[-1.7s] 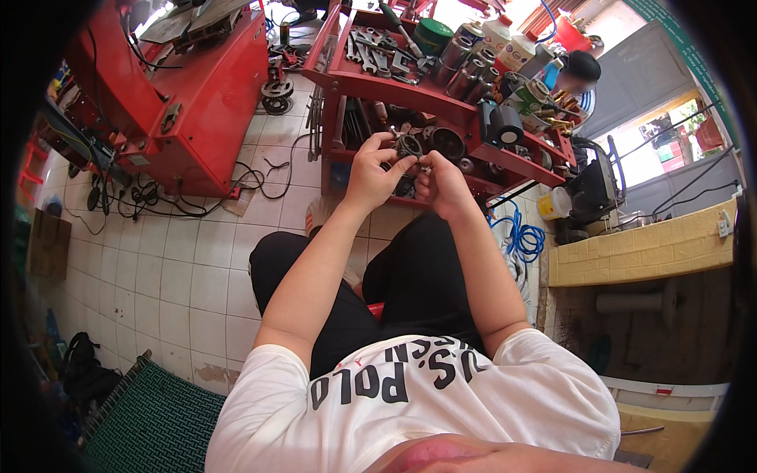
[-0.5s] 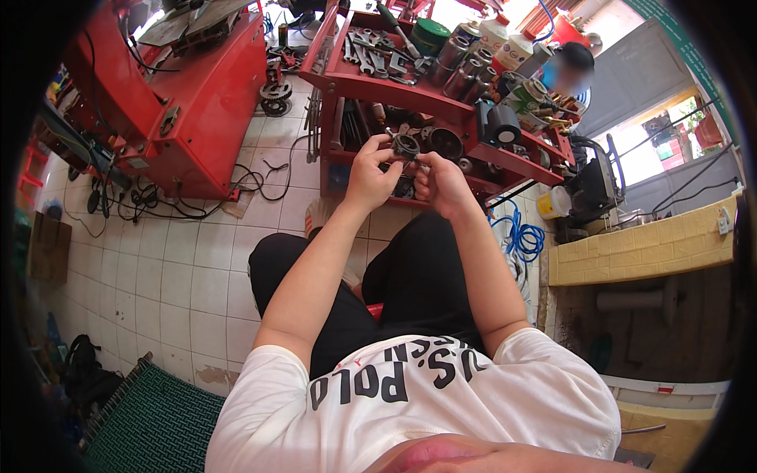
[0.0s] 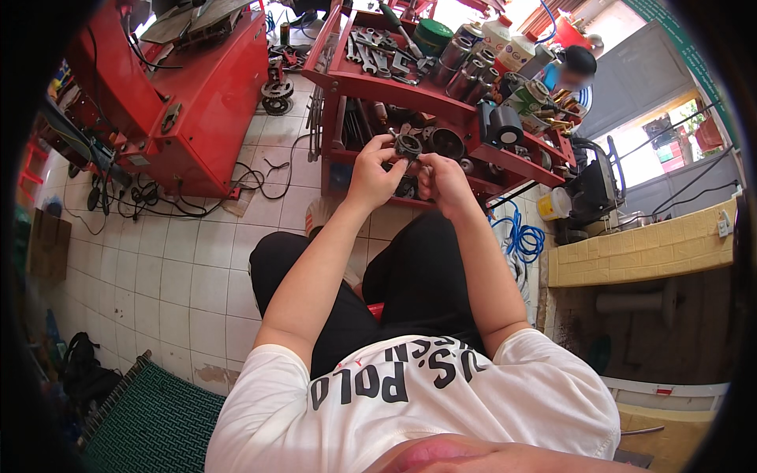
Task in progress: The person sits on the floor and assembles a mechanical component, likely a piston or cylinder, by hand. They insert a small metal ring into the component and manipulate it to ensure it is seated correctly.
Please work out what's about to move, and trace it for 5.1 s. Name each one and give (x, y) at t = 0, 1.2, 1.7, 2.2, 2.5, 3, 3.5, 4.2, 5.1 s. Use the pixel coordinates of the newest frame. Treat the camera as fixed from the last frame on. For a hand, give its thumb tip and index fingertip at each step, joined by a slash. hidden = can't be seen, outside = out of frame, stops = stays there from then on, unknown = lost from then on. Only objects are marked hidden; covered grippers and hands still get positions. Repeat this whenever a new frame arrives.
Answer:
metal cylindrical assembly with long bolts: (407, 156) (405, 157) (408, 158) (419, 167) stops
small metal ring nut: hidden (388, 136) (386, 139) (406, 148) stops
left hand: (405, 163)/(407, 154) (385, 138)/(389, 138) (389, 143)/(390, 141) (403, 151)/(405, 149) (404, 152)/(407, 149) (403, 150)/(405, 152) stops
right hand: (424, 155)/(416, 168) (431, 145)/(423, 161) (411, 163)/(424, 139) (417, 163)/(424, 149) stops

